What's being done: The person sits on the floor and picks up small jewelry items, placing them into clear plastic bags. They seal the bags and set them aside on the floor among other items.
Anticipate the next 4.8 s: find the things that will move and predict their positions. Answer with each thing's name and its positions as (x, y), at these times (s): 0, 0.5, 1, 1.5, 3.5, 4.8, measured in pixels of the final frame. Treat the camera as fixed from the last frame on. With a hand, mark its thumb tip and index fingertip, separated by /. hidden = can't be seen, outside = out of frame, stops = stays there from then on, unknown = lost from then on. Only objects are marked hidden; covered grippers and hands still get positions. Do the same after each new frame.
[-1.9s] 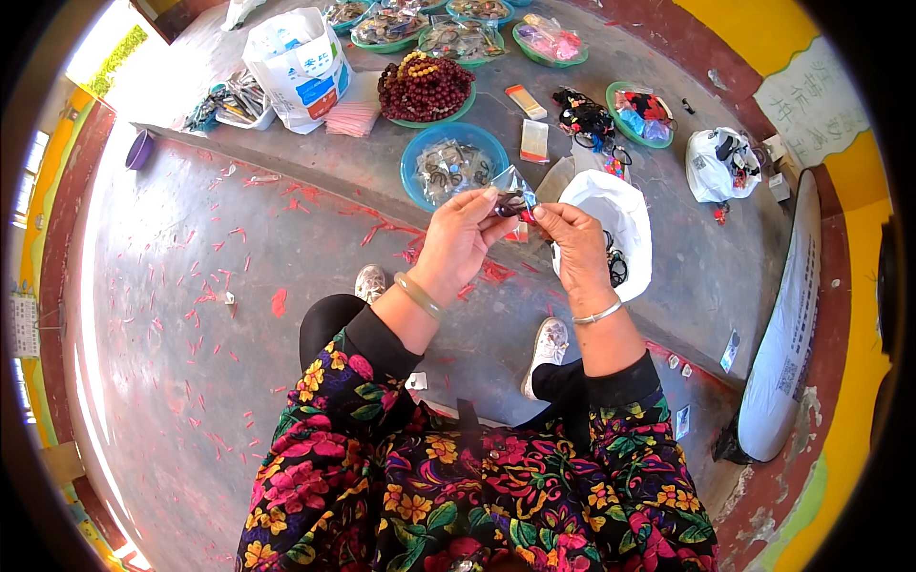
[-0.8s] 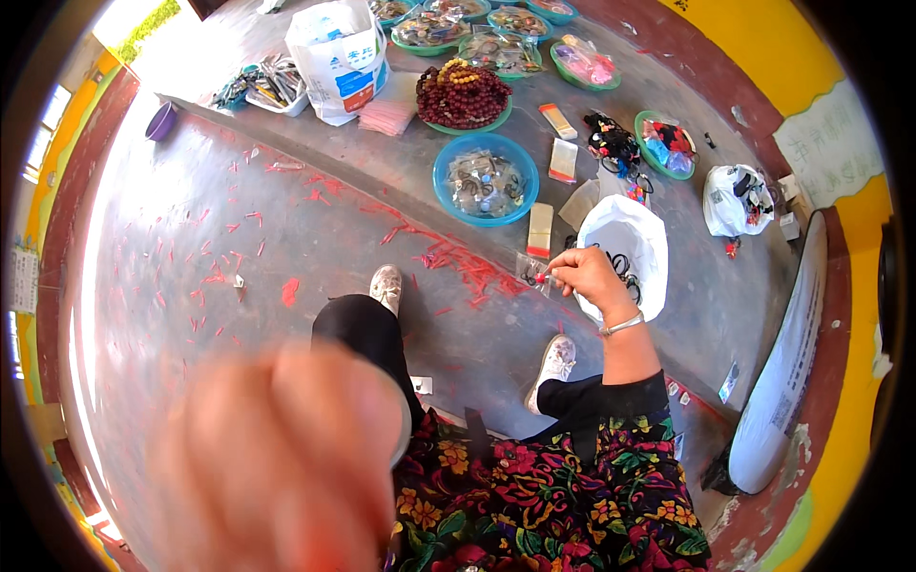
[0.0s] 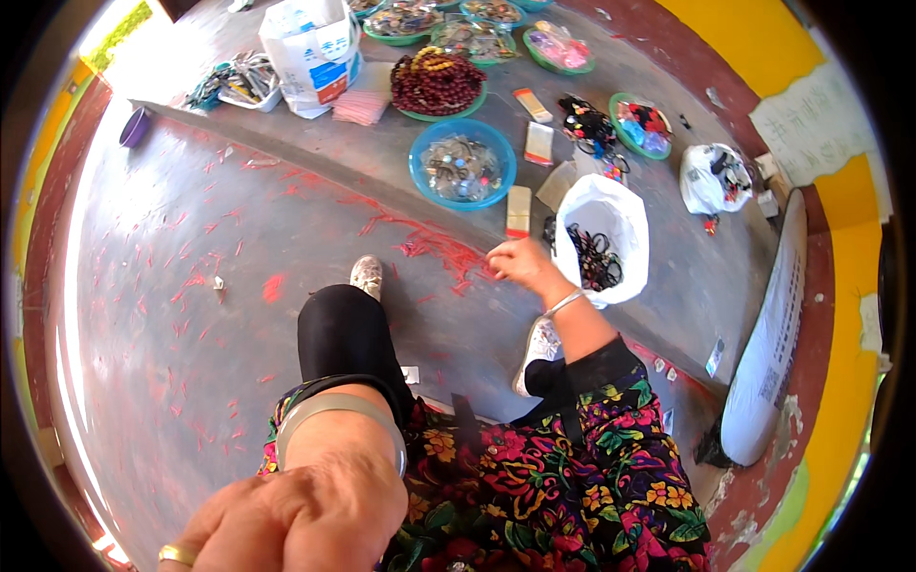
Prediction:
banded stack of clear bags with red strips: (518, 212) (518, 212) (518, 212) (518, 212) (482, 232) (370, 331)
right hand: (493, 261)/(488, 261) (453, 405)/(454, 400) (454, 409)/(455, 403) (463, 417)/(463, 408) (515, 258)/(511, 249) (405, 358)/(409, 349)

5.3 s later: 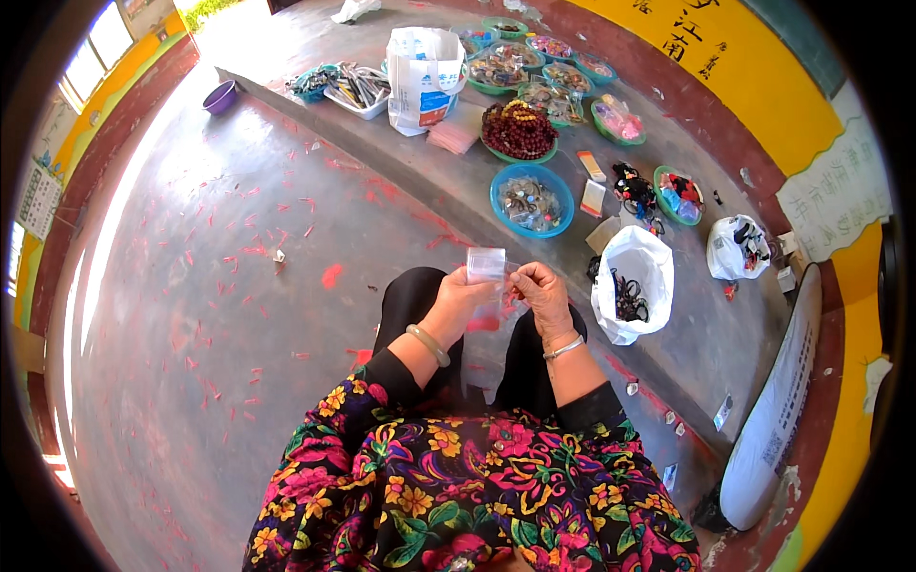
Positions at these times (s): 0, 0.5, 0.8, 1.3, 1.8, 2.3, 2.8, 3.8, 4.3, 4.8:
banded stack of clear bags with red strips: (485, 286) (489, 291) (494, 301) (496, 308) (480, 280) (566, 235) (571, 250) stops
single clear plastic bag with red strip: hidden hidden hidden (509, 312) (514, 314) (556, 306) (558, 291) (499, 281) (509, 300) (514, 285)
left hand: (499, 285)/(499, 271) (502, 290)/(501, 275) (506, 304)/(510, 280) (507, 311)/(515, 296) (475, 266)/(484, 262) (478, 266)/(493, 269) (497, 285)/(508, 290) (478, 269)/(487, 271) (505, 291)/(510, 295) (501, 291)/(505, 287)
right hand: (512, 275)/(515, 279) (504, 282)/(506, 281) (509, 279)/(505, 276) (521, 274)/(519, 270) (533, 277)/(525, 275) (567, 254)/(569, 264) (584, 262)/(578, 275) (527, 282)/(523, 274) (524, 301)/(520, 300) (517, 295)/(519, 296)

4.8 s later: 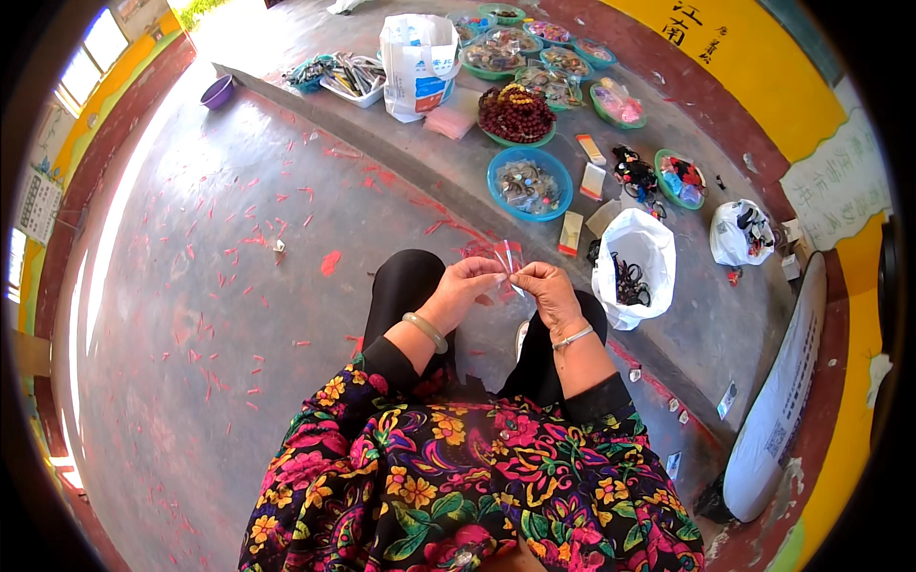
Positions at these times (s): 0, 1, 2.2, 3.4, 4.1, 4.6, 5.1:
single clear plastic bag with red strip: (510, 267) (498, 285) (505, 269) (505, 278) (501, 293) (503, 297) (508, 301)
left hand: (497, 273)/(500, 270) (494, 276)/(498, 281) (501, 279)/(492, 283) (502, 301)/(499, 290) (499, 304)/(502, 300) (497, 304)/(500, 308) (503, 317)/(505, 315)
right hand: (513, 278)/(515, 278) (512, 289)/(512, 289) (527, 269)/(525, 268) (517, 284)/(518, 281) (514, 294)/(514, 285) (512, 293)/(513, 286) (511, 304)/(510, 302)

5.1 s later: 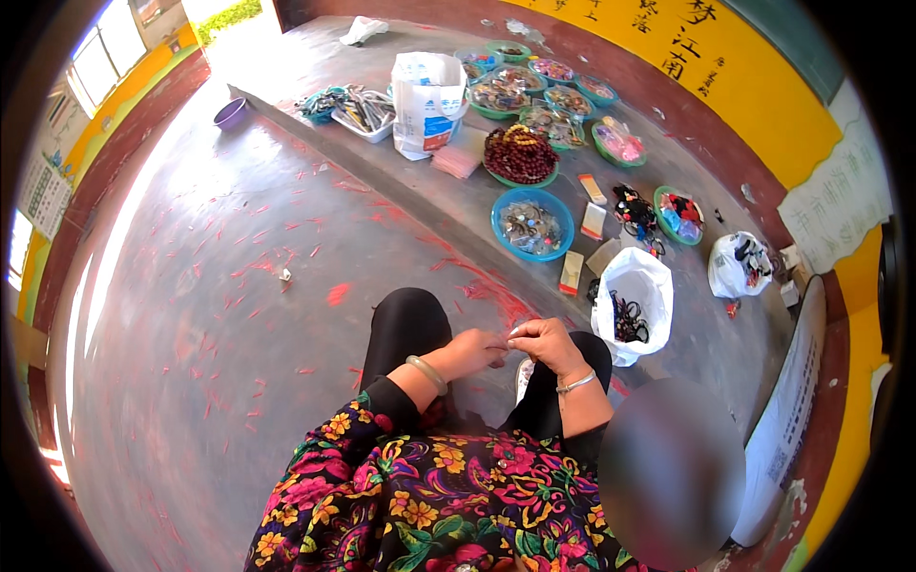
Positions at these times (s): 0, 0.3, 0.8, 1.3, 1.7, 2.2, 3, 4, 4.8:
single clear plastic bag with red strip: (510, 339) (509, 345) (504, 353) (507, 347) (505, 348) (509, 334) (509, 350) (497, 347) (491, 340)
left hand: (504, 355)/(506, 353) (501, 362)/(503, 356) (500, 369)/(503, 365) (504, 370)/(507, 358) (506, 369)/(507, 362) (500, 346)/(504, 342) (500, 359)/(504, 356) (493, 346)/(495, 342) (487, 345)/(491, 341)
right hand: (513, 342)/(511, 341) (513, 339)/(512, 337) (516, 349)/(513, 348) (514, 347)/(512, 349) (511, 348)/(506, 347) (521, 339)/(522, 327) (516, 353)/(514, 345) (506, 359)/(506, 361) (578, 314)/(577, 309)

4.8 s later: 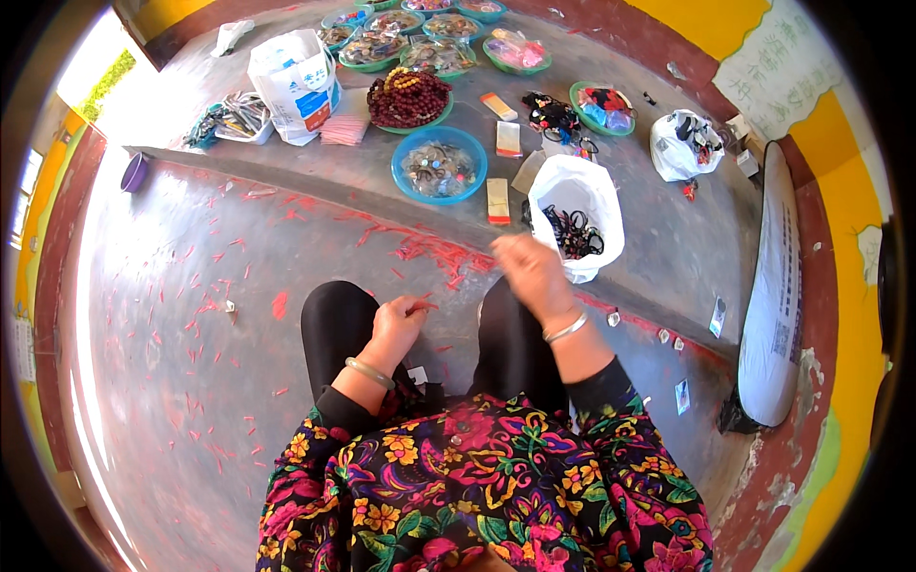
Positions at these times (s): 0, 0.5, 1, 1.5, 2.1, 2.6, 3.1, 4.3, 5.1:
single clear plastic bag with red strip: (425, 306) (437, 308) (447, 310) (446, 308) (439, 294) (433, 296) (443, 299) stops
black hair tie with teal bead: hidden hidden hidden (580, 224) (486, 241) (450, 293) (451, 296) (453, 307) (451, 300)
left hand: (422, 313)/(426, 306) (432, 314)/(437, 309) (441, 313)/(445, 308) (445, 311)/(451, 307) (438, 303)/(442, 301) (435, 304)/(435, 303) (439, 307)/(438, 297) (444, 301)/(453, 301) (441, 296)/(450, 298)
right hand: (504, 253)/(501, 248) (592, 266)/(594, 265) (577, 248)/(581, 248) (582, 220)/(583, 221) (498, 227)/(490, 230) (454, 285)/(448, 281) (455, 291)/(460, 291) (451, 303)/(449, 300) (462, 306)/(448, 287)

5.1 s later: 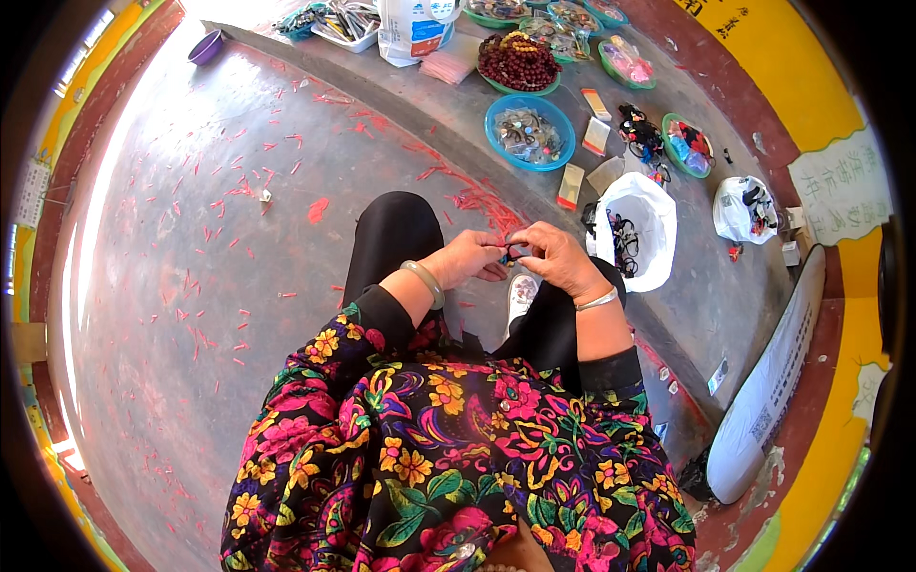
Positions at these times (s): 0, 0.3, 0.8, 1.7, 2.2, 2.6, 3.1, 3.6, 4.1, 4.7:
left hand: (504, 248)/(509, 254) (502, 244)/(507, 250) (497, 254)/(506, 253) (492, 249)/(498, 245) (507, 244)/(506, 241) (496, 251)/(504, 243) (500, 258)/(513, 254) (503, 253)/(517, 247) (495, 264)/(514, 238) (494, 263)/(507, 211)
right hand: (524, 263)/(517, 241) (525, 255)/(520, 250) (517, 259)/(513, 253) (518, 242)/(518, 235) (515, 244)/(513, 235) (518, 249)/(509, 238) (517, 261)/(509, 255) (514, 268)/(506, 259) (514, 264)/(515, 249) (516, 267)/(510, 256)

